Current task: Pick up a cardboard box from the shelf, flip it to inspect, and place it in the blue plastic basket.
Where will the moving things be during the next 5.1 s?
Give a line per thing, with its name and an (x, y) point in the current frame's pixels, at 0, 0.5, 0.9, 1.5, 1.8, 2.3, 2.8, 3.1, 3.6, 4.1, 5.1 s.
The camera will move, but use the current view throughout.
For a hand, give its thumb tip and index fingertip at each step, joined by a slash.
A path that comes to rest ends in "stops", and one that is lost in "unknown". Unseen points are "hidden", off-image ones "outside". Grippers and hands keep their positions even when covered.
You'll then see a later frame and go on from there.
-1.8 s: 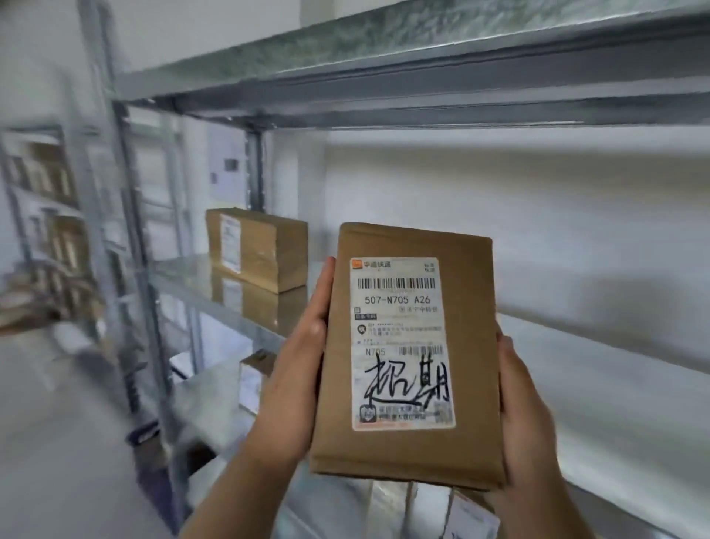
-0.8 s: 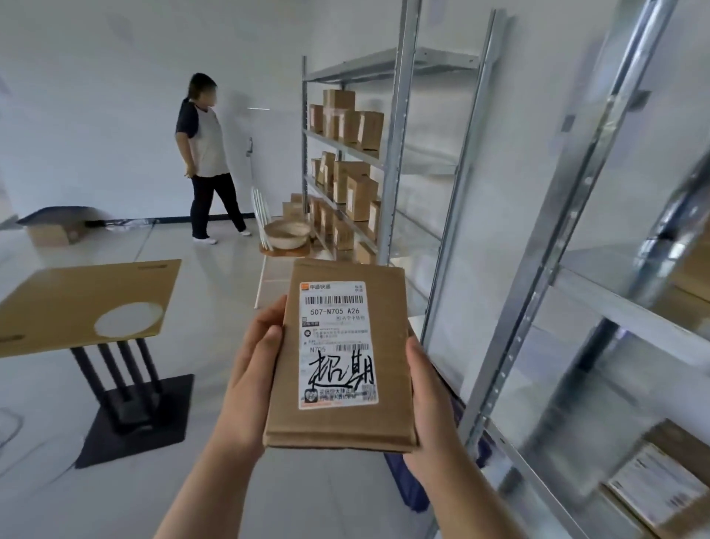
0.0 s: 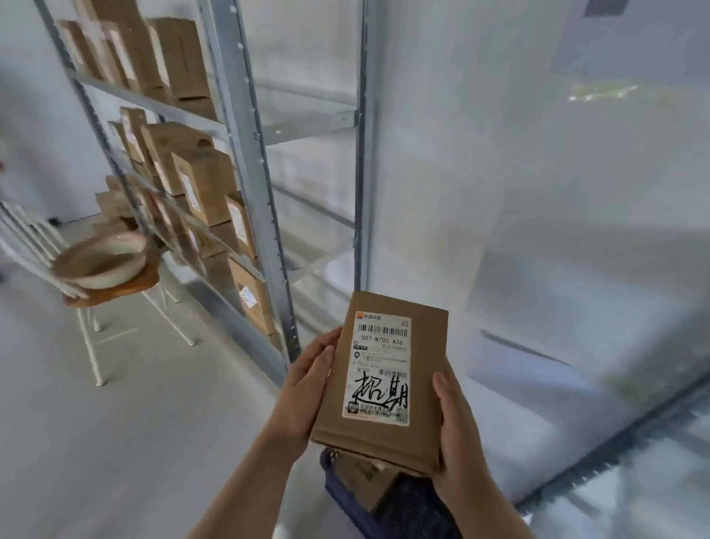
cardboard box with bold handwritten Chinese characters: (384, 380) (421, 387) (432, 464) (420, 482) (421, 480) (423, 423) hidden hidden hidden hidden hidden
left hand: (330, 350)/(348, 334) (396, 361)/(409, 353) (415, 441)/(419, 442) (422, 497)/(420, 479) (417, 492)/(420, 481) (423, 402)/(430, 401) (544, 280)/(575, 255) unknown
right hand: (428, 372)/(417, 347) (447, 399)/(452, 385) (441, 475)/(455, 477) (421, 499)/(436, 492) (421, 498)/(439, 491) (445, 427)/(449, 419) (585, 325)/(609, 300) unknown

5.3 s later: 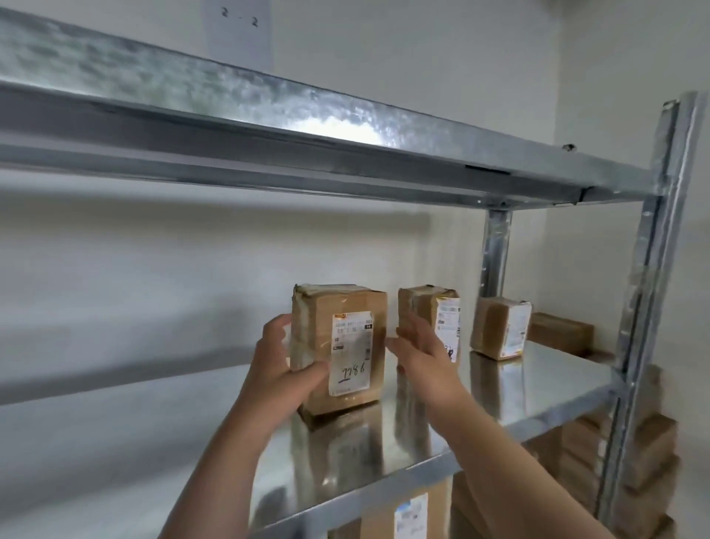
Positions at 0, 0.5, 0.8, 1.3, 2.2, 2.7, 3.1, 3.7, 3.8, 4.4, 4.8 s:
taped cardboard box with blue-underlined 7786 label: (339, 348) (337, 343) (347, 325) (350, 323) (358, 322) (336, 319) (349, 304) (342, 305) (339, 310) (346, 314) (339, 322)
left hand: (328, 360)/(298, 311) (333, 373)/(325, 330) (355, 337)/(332, 324) (351, 349)/(325, 319) (370, 345)/(316, 315) (314, 326)/(328, 323) (333, 327)/(316, 310) (335, 328)/(324, 316) (320, 335)/(318, 326) (348, 335)/(342, 316) (337, 341)/(330, 329)
right hand: (386, 337)/(401, 309) (370, 327)/(358, 320) (394, 307)/(370, 303) (397, 316)/(373, 301) (402, 333)/(367, 310) (378, 335)/(364, 326) (397, 332)/(381, 308) (397, 334)/(367, 316) (385, 332)/(364, 320) (386, 341)/(381, 303) (384, 341)/(370, 315)

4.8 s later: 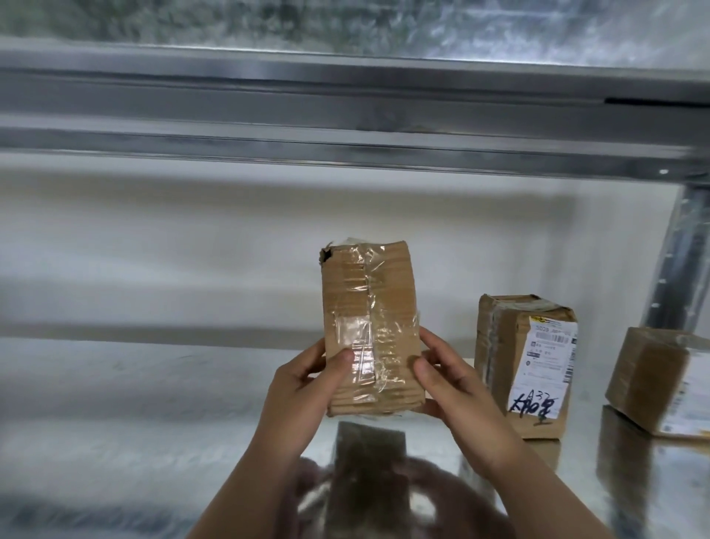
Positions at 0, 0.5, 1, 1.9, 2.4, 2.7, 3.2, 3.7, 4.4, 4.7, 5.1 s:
taped cardboard box with blue-underlined 7786 label: (372, 328) (399, 352) (390, 364) (385, 329) (395, 342) (372, 361) (401, 332) (402, 341) (396, 349) (395, 358) (373, 323)
left hand: (353, 353)/(352, 335) (344, 345)/(348, 359) (342, 339)/(348, 329) (332, 353)/(334, 309) (353, 374)/(342, 310) (296, 322)/(332, 312) (333, 346)/(345, 354) (371, 380)/(331, 327) (389, 396)/(351, 318) (392, 405)/(357, 322) (351, 352)/(328, 313)
right hand: (414, 368)/(410, 327) (473, 344)/(421, 332) (433, 351)/(411, 332) (451, 345)/(416, 324) (443, 359)/(415, 329) (417, 351)/(420, 321) (427, 369)/(411, 344) (417, 374)/(414, 332) (405, 395)/(405, 338) (406, 400)/(398, 350) (420, 349)/(443, 312)

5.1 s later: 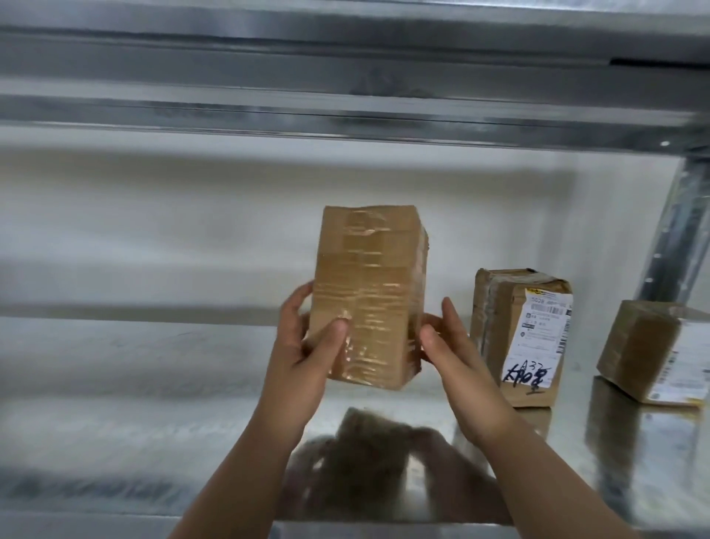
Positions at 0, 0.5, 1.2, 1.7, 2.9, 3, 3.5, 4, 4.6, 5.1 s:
taped cardboard box with blue-underlined 7786 label: (369, 296) (376, 306) (369, 302) (380, 308) (380, 349) (381, 351) (378, 348) (369, 300) (370, 301) (383, 322)
left hand: (347, 323)/(325, 286) (353, 343)/(327, 310) (311, 317)/(304, 294) (368, 345)/(360, 295) (375, 360)/(344, 285) (372, 357)/(344, 286) (354, 331)/(343, 286) (343, 350)/(315, 285) (346, 326)/(334, 322) (369, 337)/(335, 277)
right hand: (416, 320)/(439, 285) (407, 336)/(436, 278) (420, 331)/(407, 304) (393, 350)/(410, 287) (395, 360)/(394, 302) (395, 359)/(392, 309) (416, 333)/(403, 293) (408, 350)/(412, 287) (417, 331)/(405, 325) (401, 338)/(412, 287)

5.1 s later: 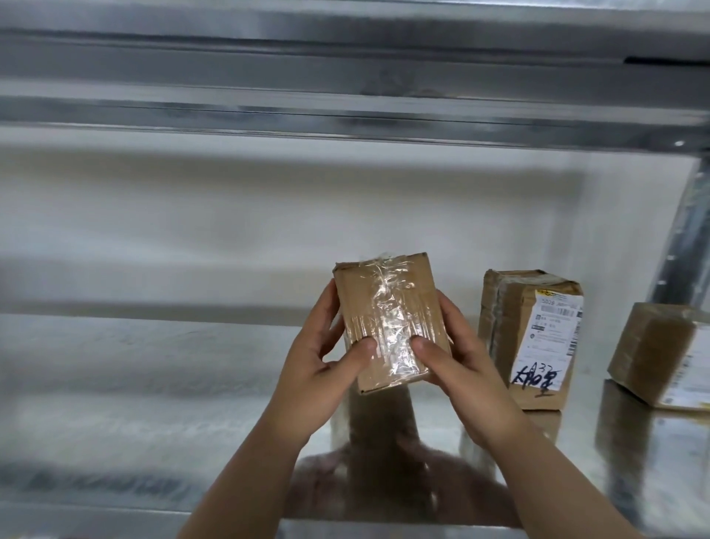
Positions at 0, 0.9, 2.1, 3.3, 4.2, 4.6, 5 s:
taped cardboard box with blue-underlined 7786 label: (392, 322) (394, 299) outside hidden outside outside outside
left hand: (377, 337)/(343, 276) (330, 322)/(337, 335) outside unknown
right hand: (410, 338)/(421, 287) (458, 324)/(450, 278) (96, 387)/(114, 309) unknown

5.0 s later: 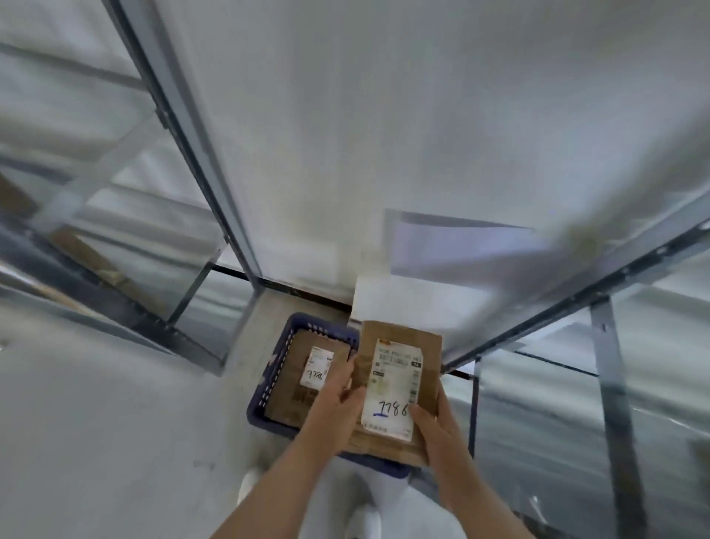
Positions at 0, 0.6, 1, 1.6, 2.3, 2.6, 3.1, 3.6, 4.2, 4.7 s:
taped cardboard box with blue-underlined 7786 label: (394, 391) (372, 390) (362, 373) (361, 375) (361, 375) hidden hidden hidden hidden hidden
left hand: (365, 388)/(375, 363) (354, 391)/(353, 378) (346, 377)/(343, 366) (336, 372)/(335, 357) (435, 243)/(450, 218) unknown
right hand: (407, 409)/(417, 375) (376, 403)/(383, 392) (368, 384)/(376, 371) (366, 381)/(383, 372) (509, 265)/(530, 242) unknown

